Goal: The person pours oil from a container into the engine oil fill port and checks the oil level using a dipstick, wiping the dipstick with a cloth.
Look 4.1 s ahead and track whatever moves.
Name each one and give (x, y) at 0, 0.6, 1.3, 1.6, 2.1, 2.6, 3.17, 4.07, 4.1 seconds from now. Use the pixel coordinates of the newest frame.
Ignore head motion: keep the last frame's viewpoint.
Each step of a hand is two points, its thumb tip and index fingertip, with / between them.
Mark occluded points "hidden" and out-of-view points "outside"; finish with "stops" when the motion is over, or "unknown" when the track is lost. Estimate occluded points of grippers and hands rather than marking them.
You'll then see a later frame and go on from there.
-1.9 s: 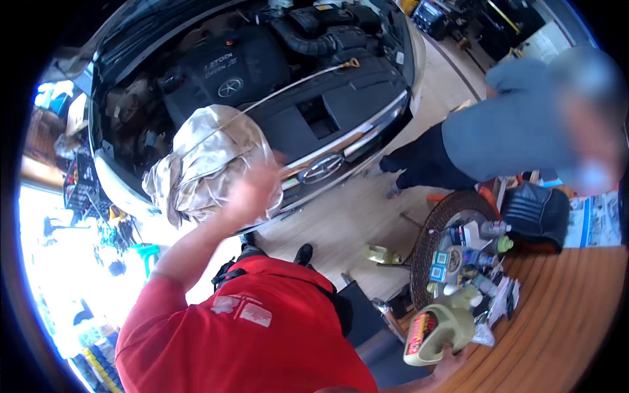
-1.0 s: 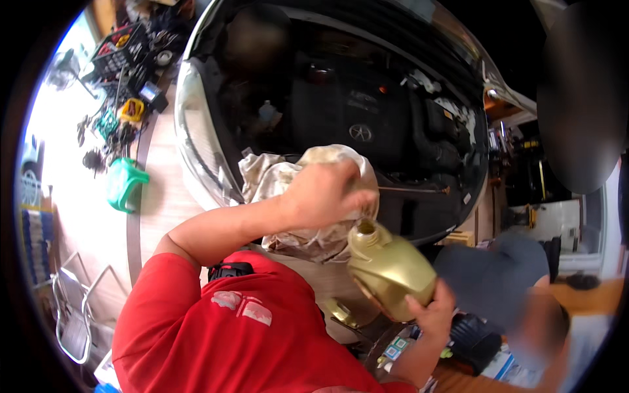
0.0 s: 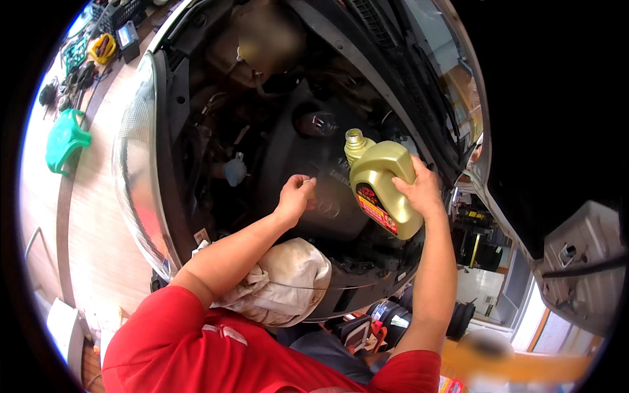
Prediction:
gold oil jug with red label: (385, 187) (384, 170) (384, 166) (387, 167) (389, 168) stops
right hand: (396, 180)/(403, 153) (391, 160)/(394, 134) (392, 156)/(393, 129) (393, 156)/(393, 130) (397, 156)/(398, 131) stops

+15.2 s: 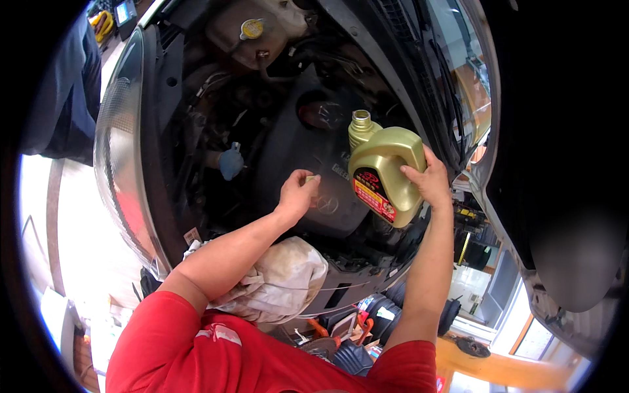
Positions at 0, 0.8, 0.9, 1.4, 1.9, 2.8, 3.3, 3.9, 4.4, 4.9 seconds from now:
gold oil jug with red label: (386, 172) (440, 259) (448, 310) (350, 376) outside outside outside stops
small gold screw cap: (313, 179) (329, 153) (380, 174) (379, 358) outside hidden hidden hidden hidden hidden
long dipstick with orange handle: (300, 289) (300, 289) (300, 289) (300, 289) (300, 289) (300, 289) (300, 289) (300, 289) (333, 309) (283, 291)
stained white cloth: (277, 280) (277, 280) (277, 280) (277, 280) (277, 280) (277, 280) (277, 280) (277, 280) (265, 296) (296, 310)
left hand: (318, 176)/(313, 176) (333, 161)/(329, 139) (380, 189)/(388, 158) (360, 357)/(377, 368) (300, 334)/(322, 323) (237, 331)/(246, 323) (206, 319)/(211, 313) (180, 303)/(184, 296) (213, 285)/(212, 272) (239, 295)/(263, 280)
right hand: (403, 169)/(412, 143) (411, 241)/(433, 222) (409, 274)/(436, 252) outside/(373, 392) outside outside (293, 356)/(294, 356) (323, 290)/(318, 286) (355, 294)/(350, 288) (283, 288)/(275, 280)

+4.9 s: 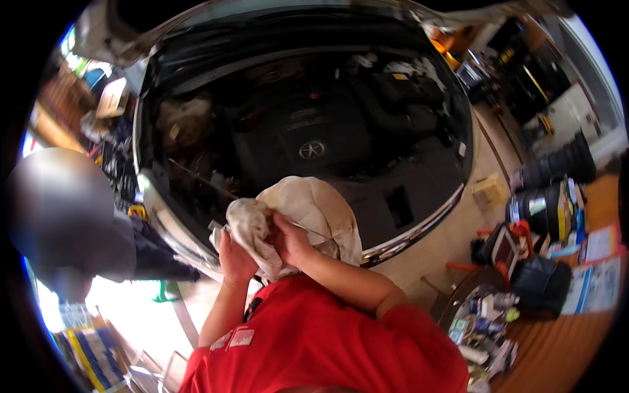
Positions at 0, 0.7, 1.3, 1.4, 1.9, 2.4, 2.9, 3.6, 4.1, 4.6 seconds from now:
long dipstick with orange handle: (275, 216) (271, 236) (217, 204) (213, 200) (302, 219) (329, 220) (355, 236) (357, 240) (325, 244) (302, 230)
left hand: (227, 230)/(248, 215) (200, 215)/(208, 205) (294, 243)/(292, 231) (287, 235)/(285, 225) (226, 208)/(226, 205) (215, 206)/(216, 203) (227, 222)/(227, 217) (260, 246)/(263, 253) (272, 240)/(278, 235) (230, 229)/(222, 213)
right hand: (275, 215)/(267, 213) (387, 246)/(371, 245) (319, 234)/(316, 234) (317, 233)/(315, 232) (424, 232)/(421, 235) (460, 231)/(456, 231) (476, 223)/(473, 230) (473, 236)/(471, 243) (471, 232)/(468, 235) (434, 226)/(432, 233)

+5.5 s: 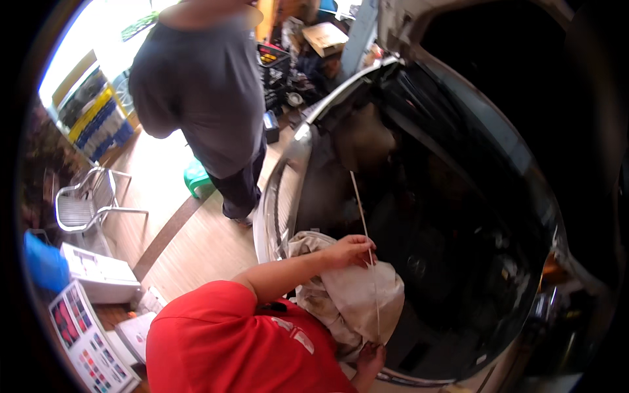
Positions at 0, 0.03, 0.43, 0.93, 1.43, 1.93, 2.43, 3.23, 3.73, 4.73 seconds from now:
long dipstick with orange handle: (372, 265) (370, 265) (358, 249) (357, 253) (357, 258) (355, 259) (361, 276) (356, 254) (356, 252) (366, 278)
left hand: (368, 242)/(373, 246) (366, 243)/(371, 247) (357, 245)/(364, 249) (356, 246)/(363, 250) (356, 244)/(363, 249) (352, 241)/(359, 245) (352, 237)/(359, 239) (355, 245)/(361, 249) (357, 246)/(363, 250) (431, 281)/(386, 367)

